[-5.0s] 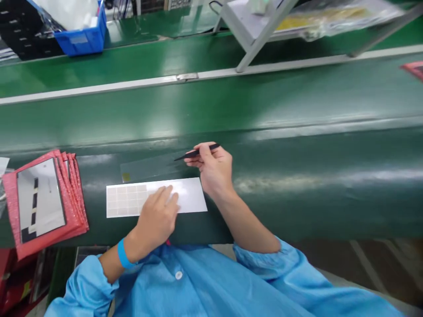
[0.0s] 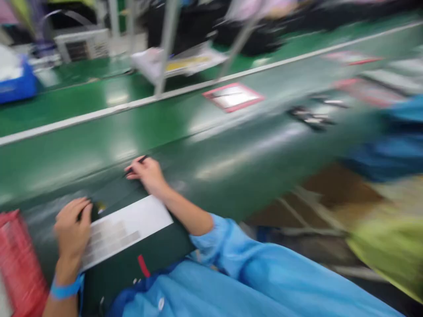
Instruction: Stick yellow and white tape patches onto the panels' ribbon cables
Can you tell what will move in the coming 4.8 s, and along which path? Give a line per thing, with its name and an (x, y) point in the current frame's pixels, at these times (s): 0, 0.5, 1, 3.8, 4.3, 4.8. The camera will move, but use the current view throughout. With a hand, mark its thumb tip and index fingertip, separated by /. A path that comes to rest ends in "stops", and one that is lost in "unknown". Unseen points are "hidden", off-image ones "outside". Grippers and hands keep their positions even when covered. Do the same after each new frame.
black tweezers: (135, 166) (114, 190) (116, 191) (214, 125) (214, 126) (213, 132)
display panel on red bubble wrap: (233, 96) (233, 96) (233, 96) (209, 85) (206, 88) (203, 91)
yellow tape patch: (100, 208) (100, 208) (100, 208) hidden hidden (200, 130)
left hand: (91, 204)/(97, 202) (109, 214)/(106, 204) (112, 215)/(109, 204) (185, 94)/(170, 93) unknown
right hand: (125, 161)/(134, 167) (106, 193)/(115, 187) (108, 193)/(115, 189) (218, 115)/(209, 126) (219, 114)/(208, 127) (218, 123)/(210, 126)

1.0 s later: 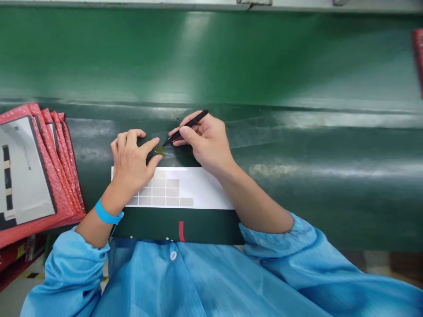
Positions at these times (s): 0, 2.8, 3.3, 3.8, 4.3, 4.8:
black tweezers: (186, 128) outside outside outside outside (407, 142)
display panel on red bubble wrap: (419, 57) outside outside outside outside (346, 159)
yellow tape patch: (160, 151) hidden hidden outside outside (362, 150)
left hand: (158, 156)/(158, 142) outside unknown
right hand: (176, 125)/(182, 125) outside outside outside outside outside/(415, 138)

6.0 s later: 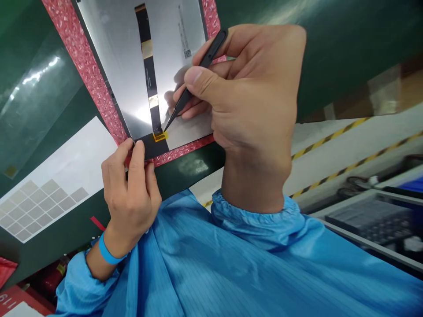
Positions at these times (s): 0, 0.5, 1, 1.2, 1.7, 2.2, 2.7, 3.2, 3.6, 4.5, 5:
black tweezers: (196, 79) (196, 79) (196, 79) (195, 79) (198, 76) (212, 71) (213, 73) (172, 117) (89, 169) (82, 175) (83, 177)
display panel on red bubble wrap: (151, 57) (151, 66) (153, 68) (154, 69) (155, 65) (153, 65) (149, 59) (142, 104) stops
yellow tape patch: (161, 137) (161, 136) (161, 136) (161, 135) (163, 134) (159, 136) (155, 149) (150, 163) stops
white tape patch: (79, 195) (79, 195) (79, 195) (79, 195) (79, 195) (79, 195) (79, 195) (79, 195) (79, 195) (79, 195) (96, 196)
left hand: (147, 167)/(148, 142) (149, 169)/(148, 145) (149, 169)/(154, 143) (149, 169)/(155, 142) (156, 166)/(155, 137) (171, 165)/(170, 132) (172, 163)/(163, 134) (86, 206)/(79, 188) (97, 198)/(83, 180) (99, 198)/(86, 178) (86, 199)/(84, 179)
right hand: (177, 72)/(192, 67) (185, 78)/(192, 69) (182, 75)/(194, 69) (181, 77)/(193, 74) (180, 79)/(198, 74) (203, 67)/(226, 67) (203, 65)/(222, 61) (137, 111)/(164, 104) (70, 179)/(91, 156) (65, 186)/(88, 163) (64, 187)/(87, 165)

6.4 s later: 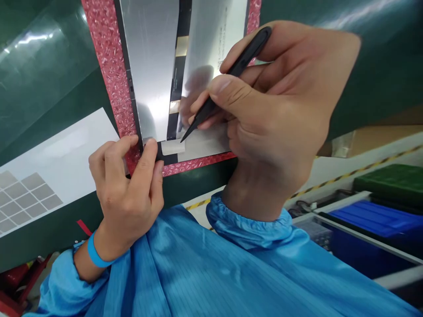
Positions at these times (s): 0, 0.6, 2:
left hand: (153, 167)/(157, 144) (153, 168)/(161, 145) (153, 167)/(167, 147)

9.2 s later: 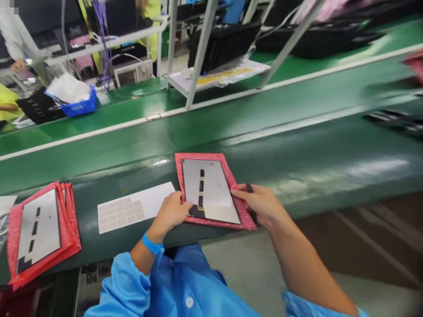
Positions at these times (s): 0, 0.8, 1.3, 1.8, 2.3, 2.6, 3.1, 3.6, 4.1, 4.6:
black tweezers: (247, 188) (190, 207) (143, 175) (145, 178) (145, 177) (145, 177) (145, 177) (145, 177) (147, 176) (232, 188)
yellow tape patch: hidden (131, 190) (131, 190) (131, 190) (131, 190) (131, 190) (130, 190) (131, 190) (132, 188) (208, 200)
left hand: (198, 200)/(192, 201) (186, 227)/(190, 237) (131, 192)/(134, 185) (129, 192)/(137, 188) (130, 192)/(138, 188) (129, 192)/(138, 187) (129, 192)/(138, 188) (129, 192)/(138, 188) (127, 191)/(135, 187) (171, 206)/(175, 199)
right hand: (232, 180)/(235, 191) (190, 192)/(186, 205) (134, 175)/(144, 177) (136, 178)/(145, 180) (136, 178)/(145, 180) (136, 177)/(145, 179) (136, 178)/(144, 180) (136, 178)/(144, 180) (139, 173)/(149, 176) (218, 184)/(233, 188)

